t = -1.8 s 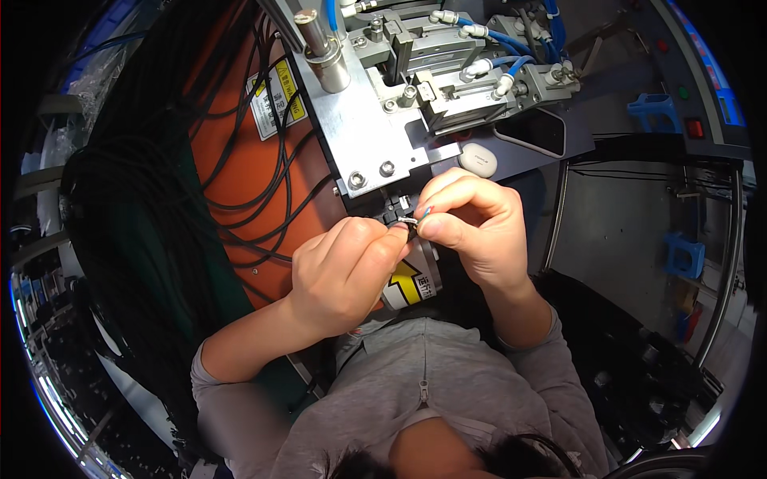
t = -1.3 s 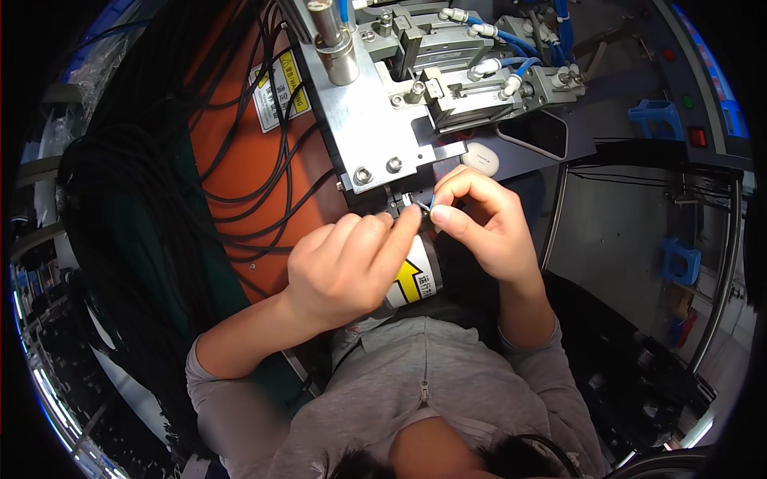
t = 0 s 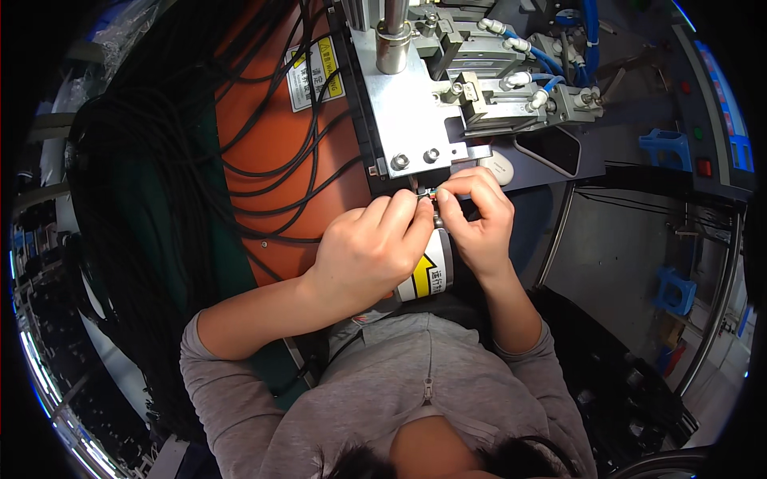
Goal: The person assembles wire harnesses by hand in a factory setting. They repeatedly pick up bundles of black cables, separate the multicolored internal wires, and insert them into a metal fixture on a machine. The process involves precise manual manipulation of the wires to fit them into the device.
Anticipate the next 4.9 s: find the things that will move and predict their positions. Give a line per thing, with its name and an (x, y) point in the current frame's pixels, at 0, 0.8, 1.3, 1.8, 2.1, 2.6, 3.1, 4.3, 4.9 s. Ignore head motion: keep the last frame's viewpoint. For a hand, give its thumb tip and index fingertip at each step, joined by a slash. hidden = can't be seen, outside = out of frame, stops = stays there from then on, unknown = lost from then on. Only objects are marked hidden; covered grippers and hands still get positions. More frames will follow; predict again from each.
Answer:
black cable with colored wire ends: hidden (256, 259) (256, 262) (256, 265) (265, 269) (320, 293) (439, 230) (444, 211) (425, 195)
left hand: (409, 220)/(426, 201) (407, 221)/(429, 198) (410, 218)/(428, 199) (401, 216)/(411, 201) (368, 216)/(372, 200) (328, 257)/(320, 229) (417, 232)/(420, 212) (406, 235)/(431, 211) (404, 226)/(427, 200)
right hand: (441, 191)/(446, 191) (435, 187)/(440, 184) (441, 191)/(446, 189) (443, 187)/(447, 181) (475, 178)/(477, 173) (371, 306)/(357, 300) (435, 245)/(479, 228) (456, 216)/(454, 210) (441, 199)/(448, 203)

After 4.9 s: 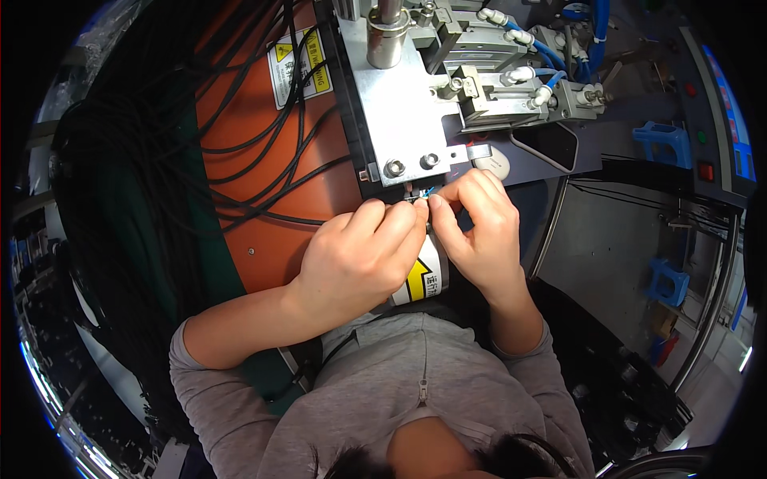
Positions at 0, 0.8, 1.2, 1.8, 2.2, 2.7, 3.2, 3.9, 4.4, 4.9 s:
black cable with colored wire ends: (419, 196) (314, 208) (327, 170) (327, 170) hidden hidden hidden hidden hidden hidden
bundle of black cables: (157, 242) (157, 242) (157, 242) (170, 151) (167, 143) (169, 212) (174, 207) (188, 143) (176, 230) (251, 201)
left hand: (397, 229)/(422, 201) (392, 228)/(394, 212) (332, 219)/(331, 200) (176, 98)/(175, 119) (136, 81)/(145, 91) (159, 158)/(156, 167) (146, 178)/(154, 180) (205, 238)/(174, 221) (352, 243)/(371, 218) (411, 245)/(400, 219)
right hand: (436, 199)/(444, 203) (442, 184)/(441, 188) (438, 217)/(432, 205) (179, 173)/(200, 143) (173, 167)/(184, 164) (163, 203)/(179, 192) (154, 207)/(168, 195) (169, 103)/(174, 115) (416, 257)/(394, 223) (450, 240)/(470, 234)

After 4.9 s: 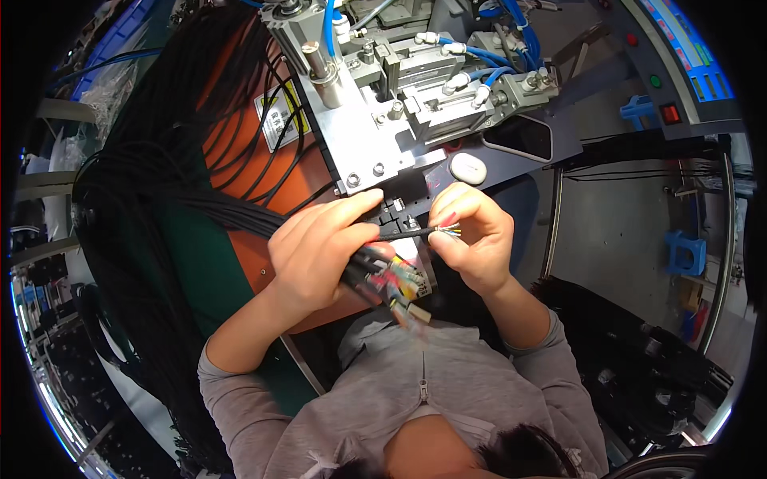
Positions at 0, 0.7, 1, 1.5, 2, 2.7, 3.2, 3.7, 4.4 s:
bundle of black cables: (249, 218) (250, 220) (251, 228) (256, 240) (268, 241) (268, 240) (260, 235) (258, 236) (259, 227)
left hand: (387, 246)/(372, 225) (388, 252)/(381, 222) (382, 253)/(382, 230) (373, 249)/(376, 238) (386, 248)/(407, 228) (379, 233)/(394, 209) (373, 238)/(384, 211) (367, 245)/(377, 217) (392, 239)/(384, 222)
right hand: (424, 238)/(438, 229) (393, 234)/(407, 208) (392, 232)/(402, 216) (400, 229)/(416, 222) (421, 223)/(426, 218) (411, 204)/(415, 205) (405, 200)/(412, 196) (422, 261)/(410, 249) (398, 224)/(405, 212)

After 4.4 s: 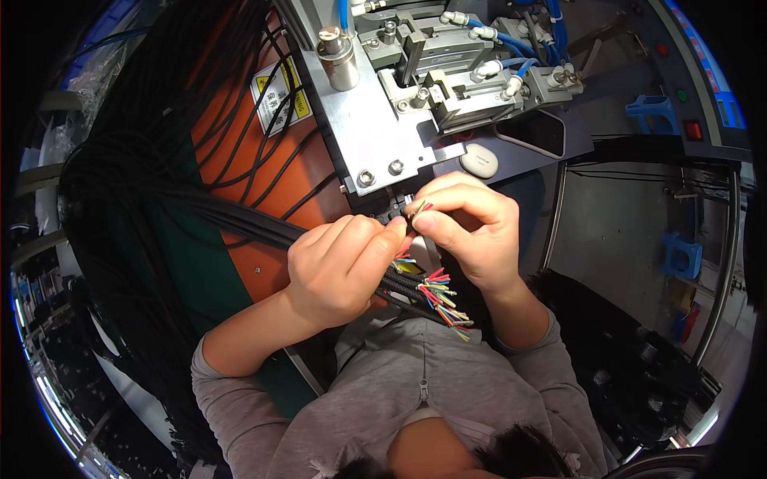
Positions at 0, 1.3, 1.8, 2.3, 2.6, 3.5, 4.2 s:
left hand: (403, 239)/(396, 221) (387, 231)/(400, 207) (363, 237)/(368, 217) (406, 261)/(408, 232) (402, 242)/(398, 221) (392, 247)/(413, 217) (382, 228)/(401, 201)
right hand: (411, 225)/(420, 211) (422, 196)/(420, 202) (416, 222)/(407, 205) (435, 246)/(451, 233) (410, 230)/(417, 206) (430, 204)/(435, 200) (421, 198)/(422, 201)

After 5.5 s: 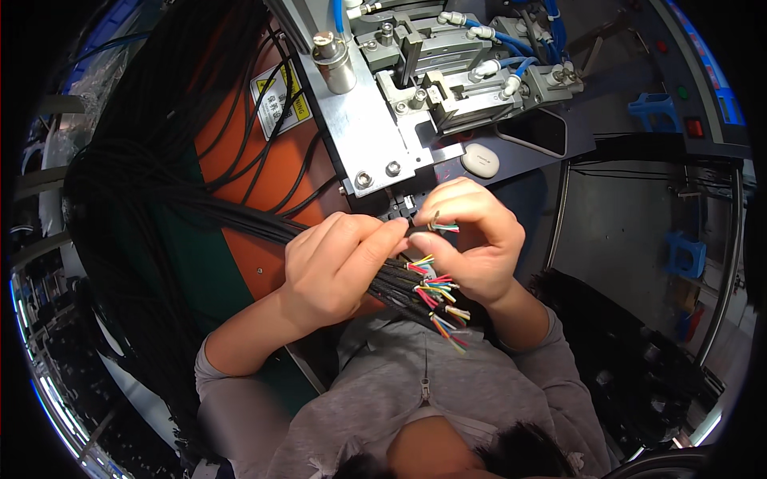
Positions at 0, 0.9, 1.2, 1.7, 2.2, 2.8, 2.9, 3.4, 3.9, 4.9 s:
bundle of black cables: (254, 223) (259, 229) (262, 235) (264, 244) (261, 238) (246, 238) (251, 230) (249, 218) (250, 228) (264, 239)
left hand: (400, 250)/(396, 221) (390, 240)/(408, 219) (399, 256)/(417, 221) (386, 243)/(405, 211) (385, 233)/(406, 203) (354, 243)/(363, 214) (368, 234)/(392, 201) (383, 241)/(385, 220) (396, 239)/(390, 219) (391, 243)/(414, 212)
right hand: (412, 235)/(427, 219) (433, 230)/(447, 222) (428, 226)/(441, 222) (426, 200)/(429, 200) (419, 194)/(419, 202) (403, 254)/(392, 234) (408, 253)/(401, 235) (402, 250)/(424, 233) (407, 223)/(413, 211) (427, 215)/(433, 208)

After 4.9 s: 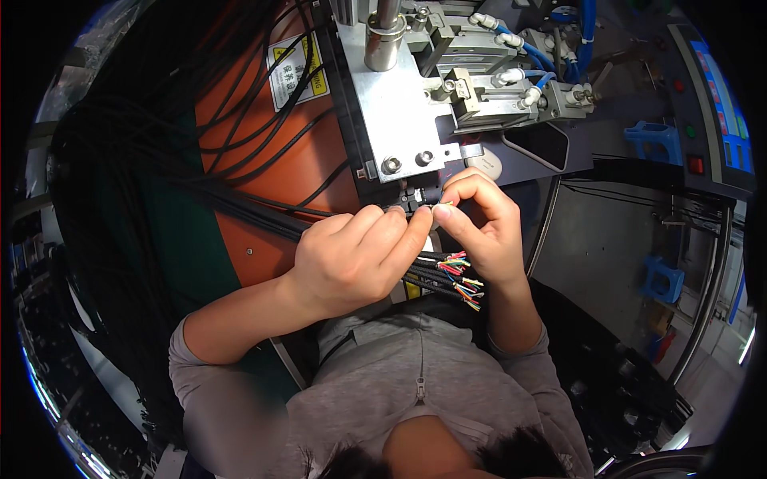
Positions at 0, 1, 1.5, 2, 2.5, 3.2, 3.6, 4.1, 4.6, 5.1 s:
left hand: (394, 235)/(424, 206) (382, 221)/(396, 199) (418, 240)/(432, 207) (409, 231)/(406, 214) (397, 231)/(399, 220) (393, 233)/(410, 205) (392, 225)/(409, 200) (369, 221)/(371, 215) (408, 234)/(407, 209) (410, 231)/(406, 209)
right hand: (433, 211)/(439, 205) (422, 186)/(426, 192) (441, 221)/(450, 207) (414, 218)/(423, 205) (426, 210)/(441, 207) (431, 194)/(439, 196) (427, 193)/(430, 196) (429, 206)/(430, 193) (423, 234)/(442, 211) (418, 214)/(427, 195)

